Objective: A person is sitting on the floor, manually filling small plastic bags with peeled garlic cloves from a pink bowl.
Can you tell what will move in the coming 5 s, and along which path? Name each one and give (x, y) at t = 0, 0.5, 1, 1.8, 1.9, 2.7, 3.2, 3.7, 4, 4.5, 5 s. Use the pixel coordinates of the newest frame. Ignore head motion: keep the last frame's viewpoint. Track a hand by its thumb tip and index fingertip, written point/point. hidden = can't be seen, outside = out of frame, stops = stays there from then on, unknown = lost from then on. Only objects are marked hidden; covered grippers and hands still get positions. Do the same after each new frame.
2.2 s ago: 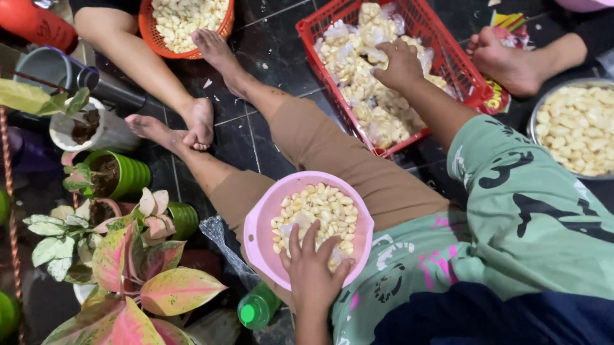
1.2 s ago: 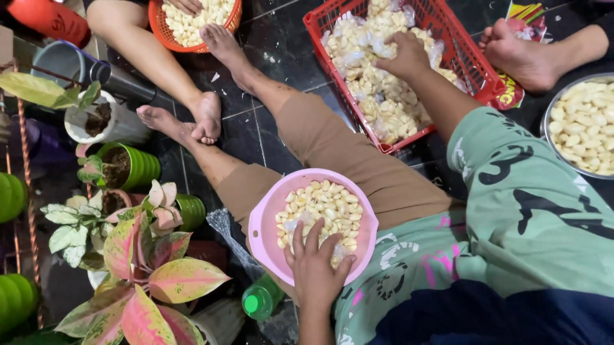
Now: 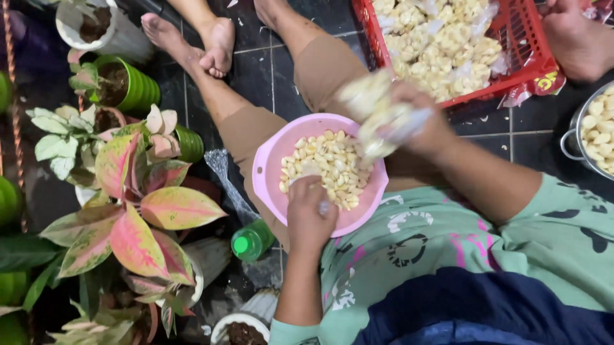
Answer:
bunch of small clear bags of garlic: (378, 113) (326, 169) (320, 186) (329, 190) (330, 194) (328, 187) (332, 189) (317, 197) (314, 193) (307, 191) (313, 187)
left hand: (329, 207)/(325, 200) (330, 204)/(323, 179) (306, 193)/(297, 173) (329, 201)/(317, 196) (333, 203)/(320, 197) (313, 187)/(317, 183) (344, 207)/(344, 201) (344, 199)/(354, 186) (309, 208)/(319, 213) (285, 219)/(303, 221) (325, 185)/(328, 191)
right hand: (380, 131)/(391, 103) (375, 169)/(365, 135) (349, 209)/(335, 173) (367, 133)/(366, 137) (387, 102)/(391, 102) (365, 199)/(366, 189) (386, 162)/(383, 165) (350, 210)/(349, 201) (351, 155)/(350, 149) (319, 171)/(307, 150) (327, 184)/(323, 187)

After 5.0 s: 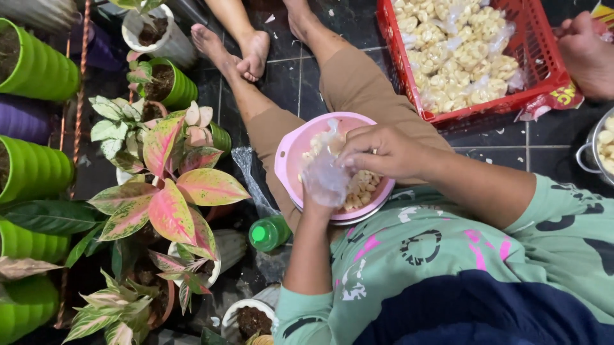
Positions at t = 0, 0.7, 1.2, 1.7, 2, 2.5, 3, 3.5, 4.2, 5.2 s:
bunch of small clear bags of garlic: (331, 171) (323, 178) (329, 182) (341, 181) (345, 178) (343, 167) (345, 171) (364, 165) (324, 147) (337, 142)
left hand: (343, 171)/(344, 177) (323, 186)/(331, 175) (297, 180)/(309, 196) (330, 170)/(326, 163) (335, 167)/(330, 154) (324, 155)/(333, 149) (362, 166)/(351, 134) (351, 180)/(342, 153) (279, 147)/(300, 148) (343, 159)/(289, 122)
right hand: (345, 161)/(342, 165) (325, 164)/(312, 165) (331, 141)/(334, 140) (355, 156)/(351, 159) (363, 144)/(371, 154) (349, 167)/(330, 128) (335, 183)/(323, 155) (335, 139)/(337, 138) (362, 170)/(350, 177) (339, 178)/(328, 128)

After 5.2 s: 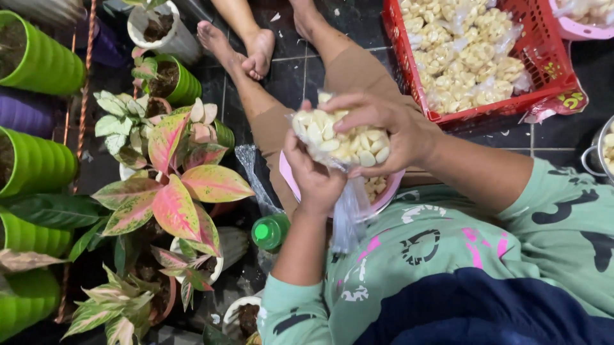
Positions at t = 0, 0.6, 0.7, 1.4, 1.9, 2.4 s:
bunch of small clear bags of garlic: (343, 141) (332, 145) (333, 141) (324, 140) (343, 110) (390, 120)
left hand: (349, 158)/(296, 120) (336, 152)/(292, 117) (336, 153)/(295, 119) (302, 131)/(281, 115) (342, 153)/(329, 151) (322, 177)/(324, 146)
right hand: (346, 177)/(335, 127) (346, 175)/(325, 124) (345, 177)/(324, 118) (338, 162)/(327, 118) (346, 113)/(344, 99) (390, 132)/(392, 112)

